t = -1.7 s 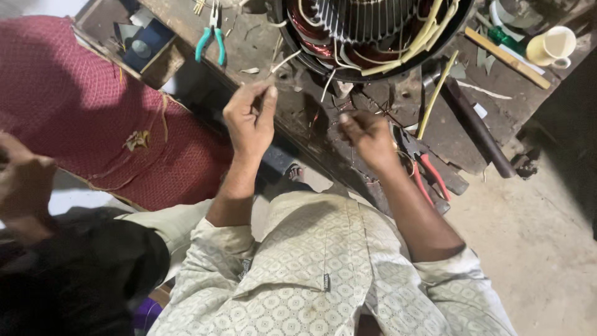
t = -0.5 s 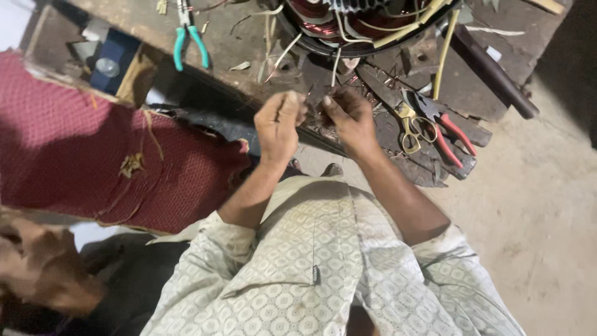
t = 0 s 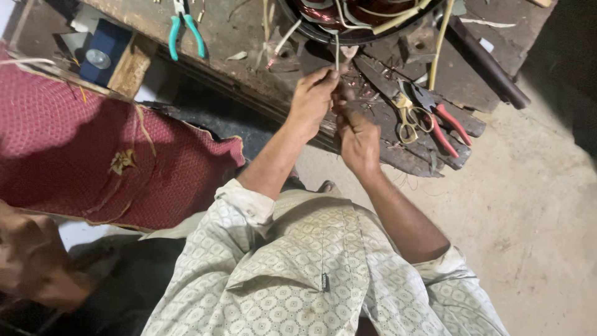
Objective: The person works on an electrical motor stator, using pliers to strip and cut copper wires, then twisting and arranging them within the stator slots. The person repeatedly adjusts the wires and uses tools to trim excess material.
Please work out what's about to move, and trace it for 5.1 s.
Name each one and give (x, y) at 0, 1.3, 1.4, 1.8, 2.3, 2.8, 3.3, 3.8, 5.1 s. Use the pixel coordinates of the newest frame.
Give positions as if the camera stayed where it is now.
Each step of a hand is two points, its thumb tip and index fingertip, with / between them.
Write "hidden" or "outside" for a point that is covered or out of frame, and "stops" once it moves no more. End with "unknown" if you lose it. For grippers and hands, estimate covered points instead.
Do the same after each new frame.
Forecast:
white-sleeved copper lead wire: (280, 46) (280, 46) (280, 46) (280, 46) (297, 43) (310, 54) (314, 56) (308, 64) (300, 65)
left hand: (334, 75)/(345, 70) (338, 95)/(346, 94) (337, 111)/(345, 109) (326, 140)/(327, 134) (294, 65)/(292, 63) (303, 117)/(301, 119) (313, 64)/(321, 68) (302, 116)/(302, 111) (298, 68)/(302, 62)
right hand: (343, 116)/(336, 106) (354, 148)/(351, 146) (358, 113)/(355, 115) (336, 95)/(334, 100) (347, 97)/(370, 72) (301, 55)/(297, 54) (320, 129)/(312, 123) (305, 58)/(301, 61) (334, 78)/(336, 75)

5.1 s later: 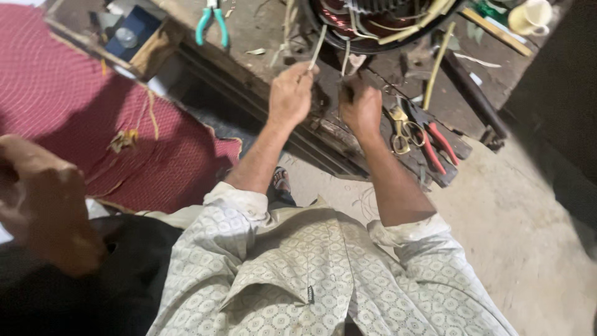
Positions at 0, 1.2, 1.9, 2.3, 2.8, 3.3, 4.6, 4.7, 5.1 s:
white-sleeved copper lead wire: (314, 58) (318, 74) (316, 38) stops
white-sleeved copper lead wire: hidden outside outside (288, 4) (307, 29) (301, 21) hidden hidden hidden
left hand: (310, 68)/(315, 64) (315, 91)/(318, 104) (316, 24)/(301, 40) (281, 17)/(283, 16) (278, 64)/(286, 77) (294, 54)/(304, 56) (228, 111)/(237, 112) (220, 112)/(227, 111) (242, 87)/(251, 86)
right hand: (340, 84)/(343, 82) (329, 177)/(334, 177) (330, 102)/(330, 106) (304, 51)/(301, 47) (307, 64)/(302, 75) (330, 71)/(323, 87) (281, 4)/(271, 20) outside (295, 11)/(289, 32)

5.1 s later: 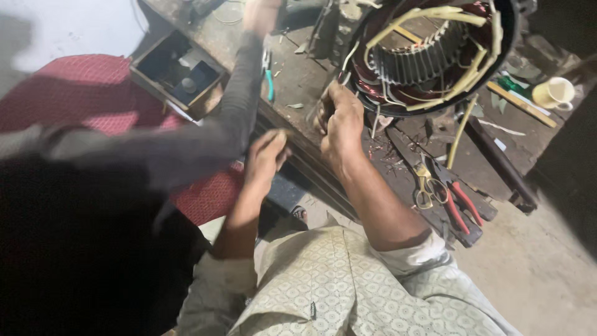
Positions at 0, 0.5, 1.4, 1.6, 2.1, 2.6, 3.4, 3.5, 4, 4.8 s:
white-sleeved copper lead wire: (345, 63) (350, 70) (347, 77) (341, 76) hidden hidden hidden hidden hidden hidden
left hand: (282, 138)/(289, 137) (347, 82)/(355, 87) (340, 95)/(346, 95) (339, 93)/(342, 93) (295, 166)/(303, 167) (365, 68)/(376, 63) (370, 127)/(378, 129) (375, 158)/(380, 160) (369, 76)/(381, 75) (399, 74)/(411, 73)
right hand: (335, 84)/(329, 99) (338, 163)/(336, 168) (333, 140)/(336, 148) (320, 184)/(324, 182) (327, 4)/(326, 14) (382, 72)/(382, 70) (369, 69)/(370, 67) (372, 68)/(372, 69) (385, 147)/(377, 138) (435, 74)/(433, 69)

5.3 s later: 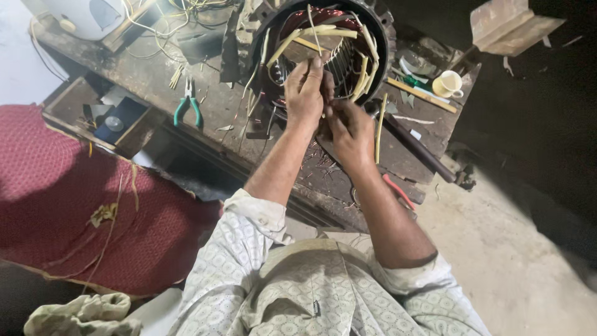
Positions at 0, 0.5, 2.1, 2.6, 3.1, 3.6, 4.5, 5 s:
white-sleeved copper lead wire: (298, 144) (298, 144) (298, 144) (298, 144) (298, 144) (298, 144) (311, 150) (303, 148)
left hand: (317, 62)/(328, 58) (316, 99)/(321, 86) unknown
right hand: (329, 118)/(326, 119) (320, 73)/(324, 67) (367, 189)/(368, 182) (389, 209)/(388, 202) (394, 217)/(394, 214) (341, 188)/(340, 185) (407, 218)/(409, 205) (409, 207)/(406, 202)

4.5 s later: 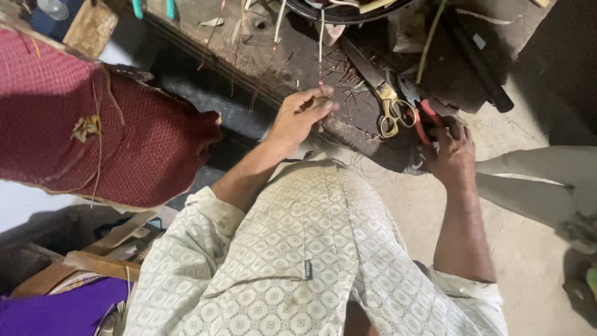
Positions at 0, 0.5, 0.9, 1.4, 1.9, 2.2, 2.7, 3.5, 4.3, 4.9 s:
red-handled pliers: (422, 112) (434, 111) (357, 123) (330, 112) (352, 112) (347, 124) (308, 94) (316, 98) (302, 77) (269, 63)
white-sleeved copper lead wire: (320, 53) (310, 51) (309, 50) (311, 51) (327, 38) stops
white-sleeved copper lead wire: (277, 32) (277, 32) (277, 32) (277, 32) (277, 32) (277, 32) (283, 21) (287, 14) stops
left hand: (327, 106)/(330, 94) (305, 102)/(304, 96) (302, 106)/(305, 103) (305, 112)/(307, 110) (291, 102)/(288, 95) (307, 92)/(293, 72) (271, 86)/(280, 83) (273, 87)/(272, 85) (258, 83)/(254, 66) (254, 74)/(257, 70)
right hand: (425, 142)/(431, 128) (431, 131)/(429, 125) (370, 137)/(371, 127) (347, 129)/(344, 108) (372, 136)/(373, 133) (365, 143)/(360, 123) (325, 122)/(322, 106) (331, 129)/(336, 126) (321, 116)/(319, 87) (305, 110)/(310, 96)

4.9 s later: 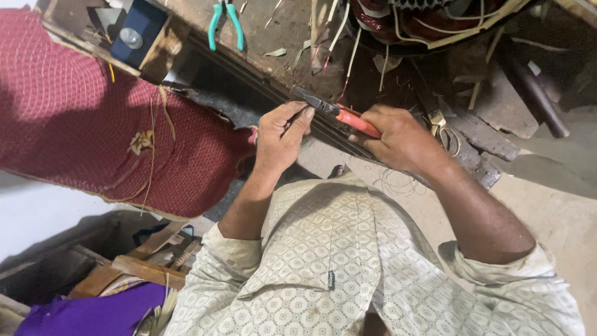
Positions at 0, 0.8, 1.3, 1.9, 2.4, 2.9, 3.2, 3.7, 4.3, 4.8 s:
red-handled pliers: (340, 113) (379, 130) (335, 96) (325, 95) (318, 96) (345, 139) (420, 155) (411, 108) (315, 36) (302, 26)
white-sleeved copper lead wire: (333, 45) (333, 45) (328, 41) (332, 32) stops
left hand: (311, 110)/(312, 106) (308, 97)/(308, 88) (298, 81)/(299, 79) (293, 83)/(295, 82) (289, 81)/(287, 77) (317, 123)/(316, 119) (368, 112)/(366, 97) (371, 70)/(367, 49) outside outside
right hand: (353, 141)/(357, 128) (378, 163)/(377, 140) (342, 132)/(339, 102) (330, 129)/(333, 104) (322, 132)/(331, 121) (352, 162)/(356, 156) (412, 170)/(418, 161) (408, 142)/(401, 122) (318, 84)/(305, 60) (307, 76)/(306, 63)

